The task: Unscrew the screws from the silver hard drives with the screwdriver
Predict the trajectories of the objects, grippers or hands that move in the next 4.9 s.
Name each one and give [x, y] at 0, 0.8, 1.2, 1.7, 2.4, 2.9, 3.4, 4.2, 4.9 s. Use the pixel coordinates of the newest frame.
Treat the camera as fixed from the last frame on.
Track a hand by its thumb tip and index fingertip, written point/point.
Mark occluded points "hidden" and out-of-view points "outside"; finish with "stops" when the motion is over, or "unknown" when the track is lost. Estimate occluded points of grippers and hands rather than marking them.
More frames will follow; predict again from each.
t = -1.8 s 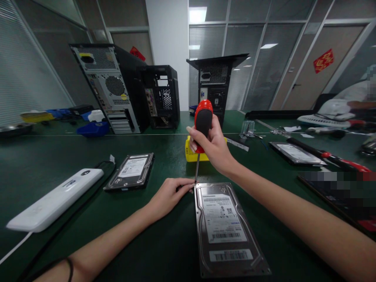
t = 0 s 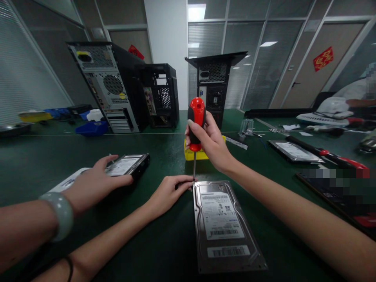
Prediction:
right hand: [190, 124]/[193, 119] [184, 118]/[188, 113] [187, 114]/[190, 105] [184, 116]/[191, 108] [185, 115]/[196, 105] [188, 114]/[193, 106] [189, 112]/[189, 103] [186, 115]/[192, 105] [195, 108]/[193, 104]

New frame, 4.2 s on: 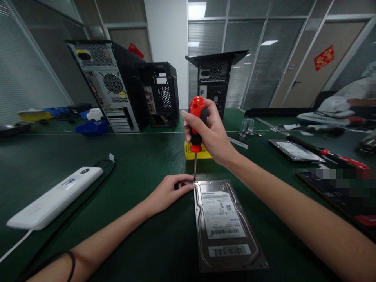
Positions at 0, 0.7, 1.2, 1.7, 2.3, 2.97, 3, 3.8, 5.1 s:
right hand: [187, 114]/[193, 104] [196, 107]/[194, 103] [191, 111]/[197, 104] [191, 112]/[199, 104] [191, 111]/[199, 105] [197, 108]/[200, 105] [199, 106]/[199, 104] [195, 108]/[197, 108] [195, 107]/[192, 108]

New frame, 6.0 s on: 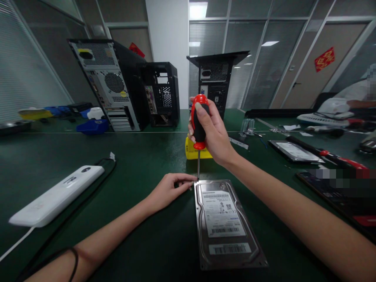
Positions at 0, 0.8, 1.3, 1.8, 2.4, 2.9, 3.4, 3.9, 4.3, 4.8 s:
right hand: [196, 108]/[192, 102] [198, 109]/[192, 101] [190, 115]/[195, 106] [200, 106]/[192, 106] [197, 107]/[190, 105] [201, 103]/[190, 103] [210, 97]/[191, 98] [209, 96]/[194, 97] [206, 97]/[198, 98] [201, 102]/[201, 100]

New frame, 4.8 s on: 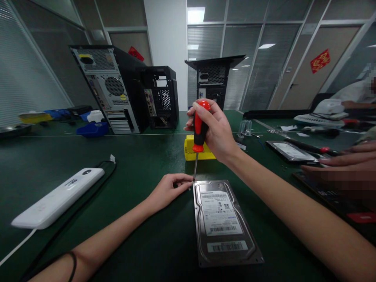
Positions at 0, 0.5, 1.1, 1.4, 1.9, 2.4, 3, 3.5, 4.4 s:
right hand: [197, 106]/[198, 104] [204, 101]/[200, 104] [194, 108]/[195, 108] [202, 103]/[185, 104] [207, 98]/[192, 97] [204, 103]/[190, 101] [204, 105]/[191, 102] [209, 102]/[195, 98] [212, 101]/[196, 100]

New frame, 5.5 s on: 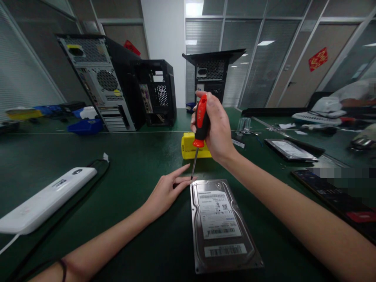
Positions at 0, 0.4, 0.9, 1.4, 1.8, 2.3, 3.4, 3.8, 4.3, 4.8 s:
red and black screwdriver: [199, 140] [198, 142] [202, 139] [217, 136] [239, 132] [252, 184] [245, 187] stops
yellow plastic bin: [200, 150] [200, 150] [200, 150] [200, 150] [200, 150] [203, 143] stops
left hand: [191, 181]/[190, 163] [192, 181]/[191, 163] [189, 179]/[191, 169] [177, 198]/[190, 195] [183, 181]/[187, 179] [193, 152]/[195, 153] [190, 151]/[193, 153] [187, 150]/[194, 144] [183, 150]/[187, 133] [182, 151]/[188, 133]
right hand: [211, 97]/[196, 94] [208, 99]/[194, 97] [214, 94]/[198, 93] [223, 91]/[209, 91] [244, 90]/[235, 93] [223, 158]/[224, 160] unknown

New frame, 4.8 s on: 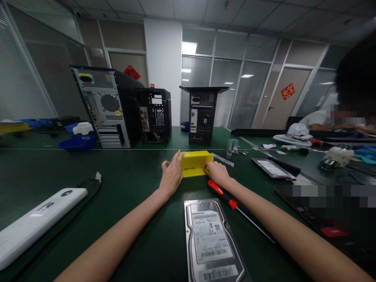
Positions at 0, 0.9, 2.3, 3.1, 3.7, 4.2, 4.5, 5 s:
red and black screwdriver: [231, 203] [231, 203] [231, 203] [229, 200] [203, 167] [198, 170] [197, 170] [195, 172]
yellow plastic bin: [196, 164] [195, 170] stops
left hand: [178, 171]/[184, 154] [187, 176]/[180, 153] [185, 202]/[188, 202] [187, 199]/[188, 201] [191, 201]/[190, 201] stops
right hand: [204, 171]/[206, 166] [193, 200]/[190, 203] [209, 184]/[208, 179] [217, 196]/[217, 187] [202, 152]/[204, 140] [194, 156]/[196, 141] [193, 157]/[196, 142] [190, 158]/[192, 143]

